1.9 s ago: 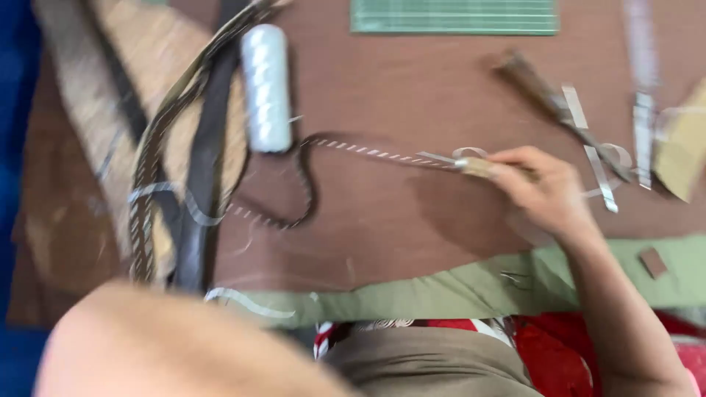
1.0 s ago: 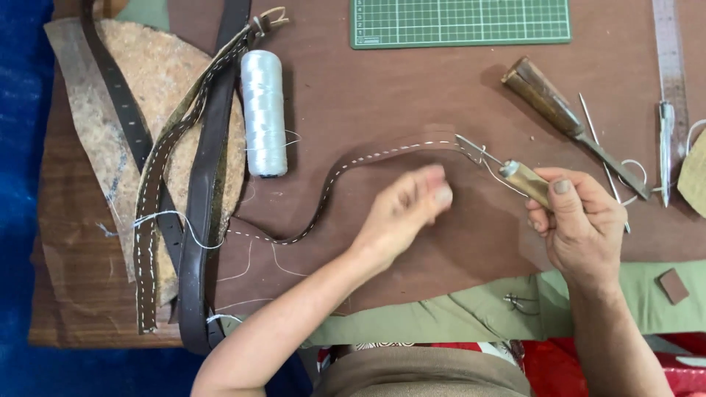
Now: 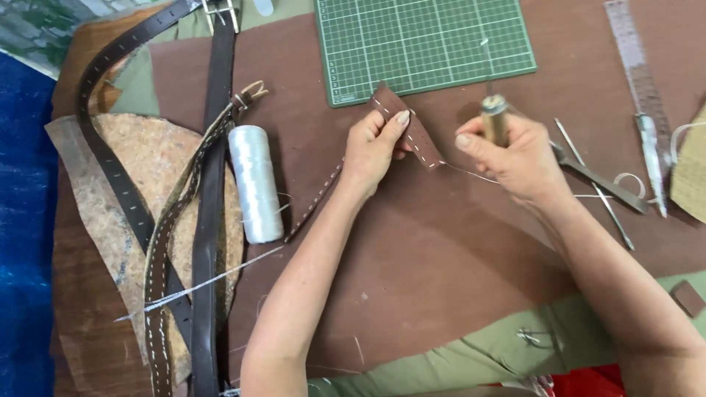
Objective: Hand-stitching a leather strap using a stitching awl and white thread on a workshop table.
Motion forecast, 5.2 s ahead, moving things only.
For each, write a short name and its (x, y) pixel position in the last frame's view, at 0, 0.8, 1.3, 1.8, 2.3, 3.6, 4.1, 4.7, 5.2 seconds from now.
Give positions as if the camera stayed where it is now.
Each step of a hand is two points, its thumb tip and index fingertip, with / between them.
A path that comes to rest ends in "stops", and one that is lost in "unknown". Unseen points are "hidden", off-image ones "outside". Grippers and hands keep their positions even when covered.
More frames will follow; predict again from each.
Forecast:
wooden-handled stitching awl: (494, 112) (477, 121) (480, 125) (482, 114) (486, 133) (492, 168) (509, 161) (528, 153) (496, 154)
brown leather strap with white stitching: (378, 101) (377, 96) (375, 98) (370, 100) (372, 95) (510, 183) (545, 185) (550, 70) (568, 67)
length of white thread: (480, 176) (564, 179) (564, 179) (564, 171) (577, 170) (592, 175) (527, 179) (481, 182) (585, 186)
left hand: (407, 112)/(408, 129) (431, 141)/(424, 152) (426, 139)/(423, 149) (418, 129)/(417, 136) (419, 129)/(418, 143) (550, 314)/(586, 299) (485, 243)/(494, 244) (416, 149)/(421, 148) (436, 141)/(452, 151)
right hand: (460, 139)/(468, 131) (445, 152)/(450, 143) (447, 153)/(453, 148) (478, 125)/(478, 110) (477, 144)/(469, 122) (492, 164)/(472, 153) unknown

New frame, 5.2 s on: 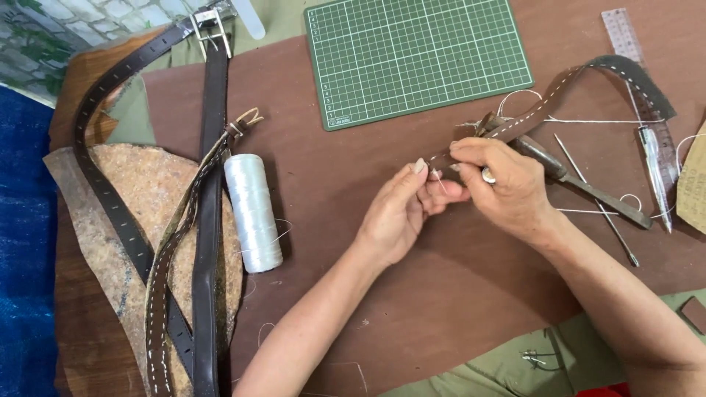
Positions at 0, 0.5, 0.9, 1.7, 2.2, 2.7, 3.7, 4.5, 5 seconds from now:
wooden-handled stitching awl: (489, 175) (539, 152) (528, 145) (467, 192) (458, 203) (445, 206) (441, 204) hidden hidden
brown leather strap with white stitching: (554, 97) (575, 93) (572, 90) (540, 114) (523, 118) (501, 121) (491, 121) (490, 121) (487, 128)
length of white thread: (579, 211) (463, 281) (237, 336) (179, 293) (196, 272) stops
left hand: (426, 164)/(443, 173) (432, 286)/(439, 270) (194, 393)/(196, 342) (396, 163)/(410, 177) (410, 186)/(416, 188) (409, 186)/(414, 178) (416, 194)/(418, 176) (415, 197)/(420, 180) (421, 200)/(425, 184)
right hand: (462, 159)/(454, 154) (514, 134)/(505, 125) (506, 127)/(497, 125) (443, 173)/(435, 171) (436, 183)/(427, 181) (451, 216)/(429, 195) (438, 209)/(431, 208) (433, 206)/(429, 208) (449, 203)/(437, 210)

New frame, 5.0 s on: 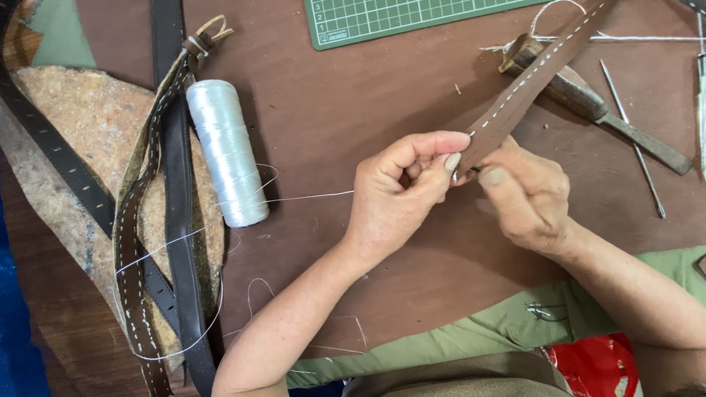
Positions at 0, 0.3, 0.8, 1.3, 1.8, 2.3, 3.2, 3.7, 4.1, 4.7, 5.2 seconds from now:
wooden-handled stitching awl: hidden (501, 188) hidden hidden hidden hidden hidden hidden hidden (487, 159) (490, 163)
brown leather strap with white stitching: (552, 61) (546, 58) (544, 49) (560, 50) (567, 55) (573, 57) (567, 60) (588, 58) (582, 51) (570, 60) (572, 47)
left hand: (450, 159)/(457, 138) (469, 174)/(479, 156) (470, 177)/(483, 156) (482, 186)/(496, 163) (491, 193)/(498, 180) (490, 186)/(488, 179) (499, 189)/(514, 207) (504, 188)/(515, 207) (499, 188)/(500, 208) (434, 135)/(443, 148) (429, 146)/(433, 143)
right hand: (484, 162)/(466, 169) (517, 149)/(495, 183) (522, 148)/(484, 191) (507, 160)/(499, 195) (514, 171)/(534, 203) (519, 158)/(525, 195) (521, 150)/(513, 180) (530, 147)/(517, 177) (533, 151)/(524, 183) (486, 157)/(478, 147) (486, 168)/(485, 147)

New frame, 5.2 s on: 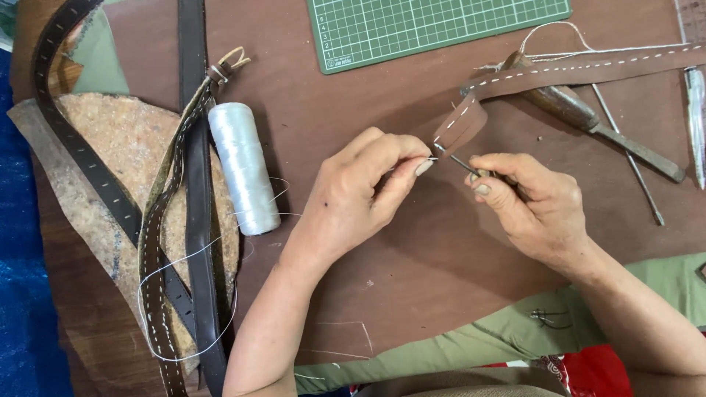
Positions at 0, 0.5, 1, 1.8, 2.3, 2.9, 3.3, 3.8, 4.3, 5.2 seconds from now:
wooden-handled stitching awl: (483, 178) (473, 190) (473, 193) (485, 178) (482, 176) (482, 179) (478, 189) (478, 186) (469, 184) (470, 181)
brown leather strap with white stitching: (541, 75) (528, 80) (519, 82) (518, 85) (522, 81) (523, 80) (524, 82) (533, 83) (539, 81) (553, 79)
length of white thread: (188, 256) (187, 257) (180, 259) (174, 262) (183, 256) (185, 255) (184, 257) (193, 256) (197, 255) (199, 254)
left hand: (420, 163)/(423, 161) (416, 156)/(426, 150) (413, 154)/(424, 151) (423, 154)/(431, 148) (419, 152)/(425, 149) (420, 156)/(416, 159) (409, 148)/(415, 160) (415, 166)/(410, 178) (422, 160)/(427, 151) (435, 158)/(435, 152)
right hand: (479, 182)/(478, 162) (474, 192)/(465, 179) (473, 195)/(465, 183) (487, 178)/(481, 165) (484, 176)/(480, 162) (475, 185)/(478, 167) (474, 194)/(472, 176) (480, 178)/(469, 176) (470, 185)/(465, 173) (471, 179)/(464, 168)

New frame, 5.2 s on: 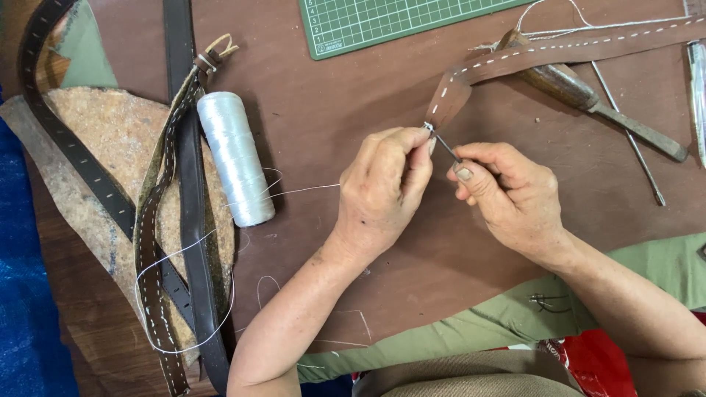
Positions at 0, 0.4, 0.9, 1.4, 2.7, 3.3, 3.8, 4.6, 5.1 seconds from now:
wooden-handled stitching awl: (461, 167) (458, 173) (460, 191) (460, 193) (460, 179) (473, 170) (462, 167) (453, 181) (453, 178)
brown leather strap with white stitching: (541, 55) (533, 60) (550, 66) (558, 75) (548, 73) (569, 59) (557, 62) (549, 138) (541, 138)
left hand: (424, 142)/(423, 136) (413, 142)/(412, 135) (410, 135)/(385, 114) (383, 129)/(438, 158) (395, 129)/(410, 141) (402, 132)/(397, 124) (413, 134)/(413, 123) (400, 138)/(400, 129) (390, 134)/(394, 127)
right hand: (463, 164)/(456, 153) (459, 171)/(452, 160) (466, 173)/(446, 179) (464, 179)/(448, 181) (444, 187)/(456, 165) (470, 161)/(465, 164) (462, 172)/(463, 158) (450, 185)/(449, 177) (442, 190)/(450, 167)

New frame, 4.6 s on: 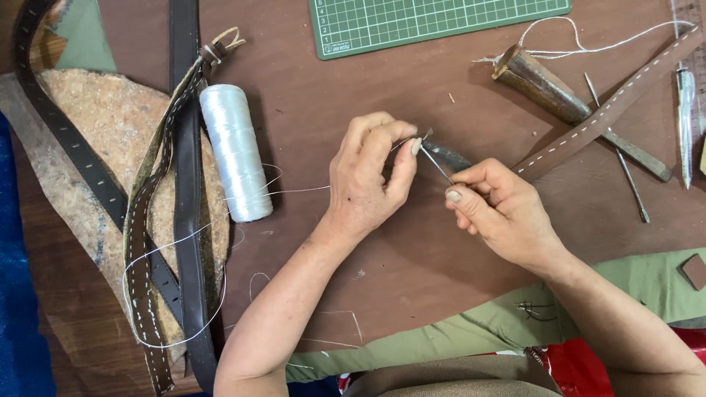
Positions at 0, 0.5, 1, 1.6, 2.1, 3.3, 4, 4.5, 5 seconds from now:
wooden-handled stitching awl: (457, 187) (456, 185) (446, 190) (450, 182) (457, 179) (459, 194) (465, 176) (459, 201) (440, 207)
brown leather strap with white stitching: (557, 151) (548, 151) (545, 156) (548, 156) (548, 155) (548, 159) (542, 159) (544, 161) (560, 152)
left hand: (410, 142)/(412, 133) (399, 137)/(404, 131) (389, 133)/(394, 132) (396, 133)/(402, 125) (403, 139)/(408, 130) (401, 136)/(407, 130) (400, 139)/(406, 130) (397, 137)/(404, 127) (434, 162)/(441, 151)
right hand: (454, 192)/(452, 184) (444, 196)/(454, 174) (435, 199)/(448, 182) (442, 193)/(448, 166) (441, 189)/(457, 165) (458, 188)/(444, 185) (449, 185)/(461, 161) (441, 202)/(446, 187) (452, 176)/(457, 160)

